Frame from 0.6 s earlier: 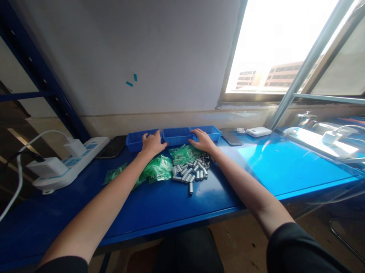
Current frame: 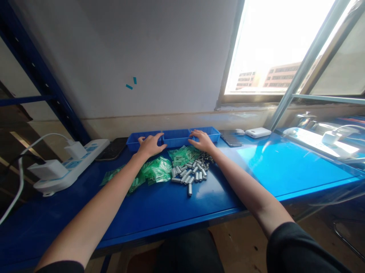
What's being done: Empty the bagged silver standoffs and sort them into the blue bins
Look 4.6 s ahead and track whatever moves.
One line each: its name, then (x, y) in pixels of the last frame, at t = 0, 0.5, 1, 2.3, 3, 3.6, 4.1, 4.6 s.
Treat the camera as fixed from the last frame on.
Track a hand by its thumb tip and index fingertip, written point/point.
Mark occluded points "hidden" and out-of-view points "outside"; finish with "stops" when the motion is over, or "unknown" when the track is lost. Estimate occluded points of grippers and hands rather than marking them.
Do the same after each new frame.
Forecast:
green bag of standoffs: hidden hidden hidden hidden hidden (175, 155) (177, 153) (163, 142)
left hand: (167, 145)/(163, 135) (168, 144)/(164, 136) (160, 143)/(160, 136) (165, 153)/(167, 150) (167, 151)/(168, 153) (148, 143)/(144, 130) (163, 153)/(163, 151) (160, 144)/(162, 144)
right hand: (189, 141)/(188, 138) (187, 143)/(187, 136) (202, 131)/(199, 123) (171, 148)/(172, 141) (171, 149)/(163, 148) (181, 147)/(176, 141) (180, 153)/(177, 146) (167, 153)/(166, 151)

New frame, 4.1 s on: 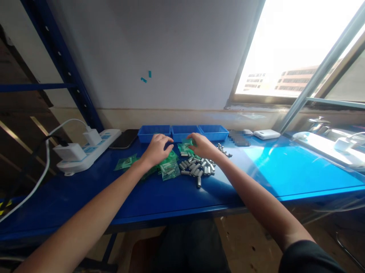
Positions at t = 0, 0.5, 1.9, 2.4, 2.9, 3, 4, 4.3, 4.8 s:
green bag of standoffs: (186, 146) (175, 134) hidden hidden hidden hidden hidden hidden hidden
green bag of standoffs: (170, 171) (170, 171) (177, 147) (180, 131) (178, 143) (178, 144) hidden hidden hidden
green bag of standoffs: hidden hidden hidden hidden hidden hidden (199, 146) (200, 141) (178, 141)
left hand: (173, 145)/(173, 143) (172, 136)/(173, 136) (166, 130)/(168, 132) (177, 134)/(177, 133) (174, 132)/(174, 143) (175, 135)/(172, 142) (170, 143)/(169, 140) (174, 146)/(174, 144) (174, 130)/(181, 144)
right hand: (189, 147)/(186, 139) (179, 144)/(177, 143) (181, 149)/(176, 146) (180, 139)/(179, 139) (180, 145)/(174, 137) (178, 148)/(173, 137) (204, 145)/(204, 140) (203, 141)/(200, 134) (188, 143)/(183, 143)

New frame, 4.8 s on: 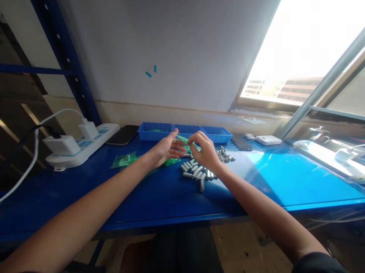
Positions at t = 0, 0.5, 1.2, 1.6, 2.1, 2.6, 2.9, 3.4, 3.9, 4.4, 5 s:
green bag of standoffs: (183, 141) (190, 141) (177, 131) (166, 124) (160, 131) hidden hidden hidden hidden hidden hidden
green bag of standoffs: hidden hidden hidden hidden hidden (174, 137) (191, 134) (165, 114) (162, 129) hidden hidden
green bag of standoffs: hidden hidden hidden hidden hidden hidden hidden (155, 155) (157, 156) (165, 130) (182, 138)
left hand: (180, 130)/(185, 144) (187, 148)/(189, 144) (169, 127)/(168, 125) (164, 126)/(164, 121) (156, 151)/(168, 145) (173, 131)/(177, 129) (189, 149)/(193, 150) (161, 115)/(161, 117) (168, 148)/(170, 146) (164, 132)/(160, 131) (183, 141)/(182, 142)
right hand: (194, 144)/(189, 143) (188, 141)/(189, 147) (191, 141)/(184, 137) (184, 148)/(180, 145) (180, 155)/(178, 151) (185, 138)/(178, 150) (190, 136)/(188, 143) (192, 143)/(184, 134) (188, 144)/(185, 144) (184, 148)/(182, 148) (188, 141)/(186, 141)

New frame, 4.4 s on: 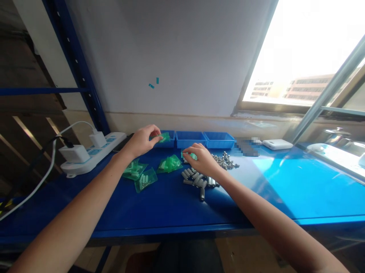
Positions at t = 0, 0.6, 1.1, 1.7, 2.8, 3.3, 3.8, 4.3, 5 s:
green bag of standoffs: (164, 138) (179, 146) (184, 149) (185, 149) (183, 147) (182, 147) (168, 134) (162, 135) (162, 135)
left hand: (164, 139)/(161, 138) (182, 148)/(182, 148) (185, 151)/(187, 149) (187, 152)/(186, 152) (183, 144)/(183, 145) (184, 148)/(183, 149) (172, 136)/(166, 134) (174, 149)/(175, 143) (188, 154)/(190, 152)
right hand: (183, 154)/(182, 155) (187, 148)/(186, 148) (188, 149)/(187, 148) (193, 152)/(187, 149) (188, 146)/(189, 148) (184, 153)/(180, 151) (189, 153)/(182, 146) (200, 147)/(200, 144) (192, 161)/(191, 152)

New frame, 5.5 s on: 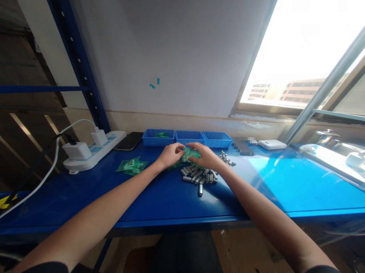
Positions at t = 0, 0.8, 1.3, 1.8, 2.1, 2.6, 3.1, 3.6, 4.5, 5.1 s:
green bag of standoffs: (189, 153) (188, 147) (191, 146) (190, 146) (188, 149) (188, 147) (185, 146) (186, 145) (189, 151) (193, 143)
left hand: (185, 152)/(185, 149) (185, 145)/(185, 146) (186, 147)/(188, 145) (185, 147)/(189, 146) (184, 150)/(187, 148) (185, 148)/(186, 146) (184, 153)/(185, 150) (182, 144)/(187, 140) (188, 150)/(191, 148) (190, 139)/(192, 153)
right hand: (190, 158)/(186, 145) (191, 151)/(191, 148) (191, 148)/(189, 148) (191, 148)/(189, 150) (190, 150)/(187, 152) (189, 149)/(190, 152) (189, 148)/(188, 152) (193, 144)/(192, 147) (192, 145)/(191, 148) (199, 140)/(197, 143)

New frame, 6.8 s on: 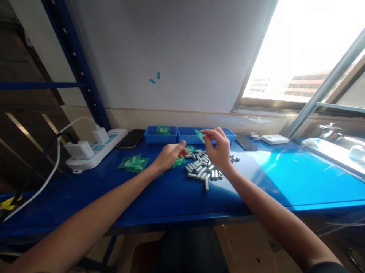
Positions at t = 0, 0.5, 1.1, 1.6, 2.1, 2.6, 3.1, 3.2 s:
green bag of standoffs: (200, 136) (174, 114) (167, 125) (163, 131) stops
green bag of standoffs: (173, 160) (173, 160) (173, 160) (173, 160) (173, 159) (175, 159) (187, 150) (189, 137)
left hand: (186, 144)/(187, 155) (170, 117)/(171, 115) (173, 130)/(168, 133) (161, 144)/(162, 141) (169, 156)/(169, 153) (170, 161)/(170, 159) (184, 158)/(187, 160) (181, 158)/(185, 156)
right hand: (206, 139)/(198, 136) (188, 155)/(182, 155) (195, 148)/(192, 150) (186, 157)/(183, 155) (181, 161)/(178, 156) (179, 165)/(176, 158) (188, 141)/(188, 139) (191, 130)/(192, 125)

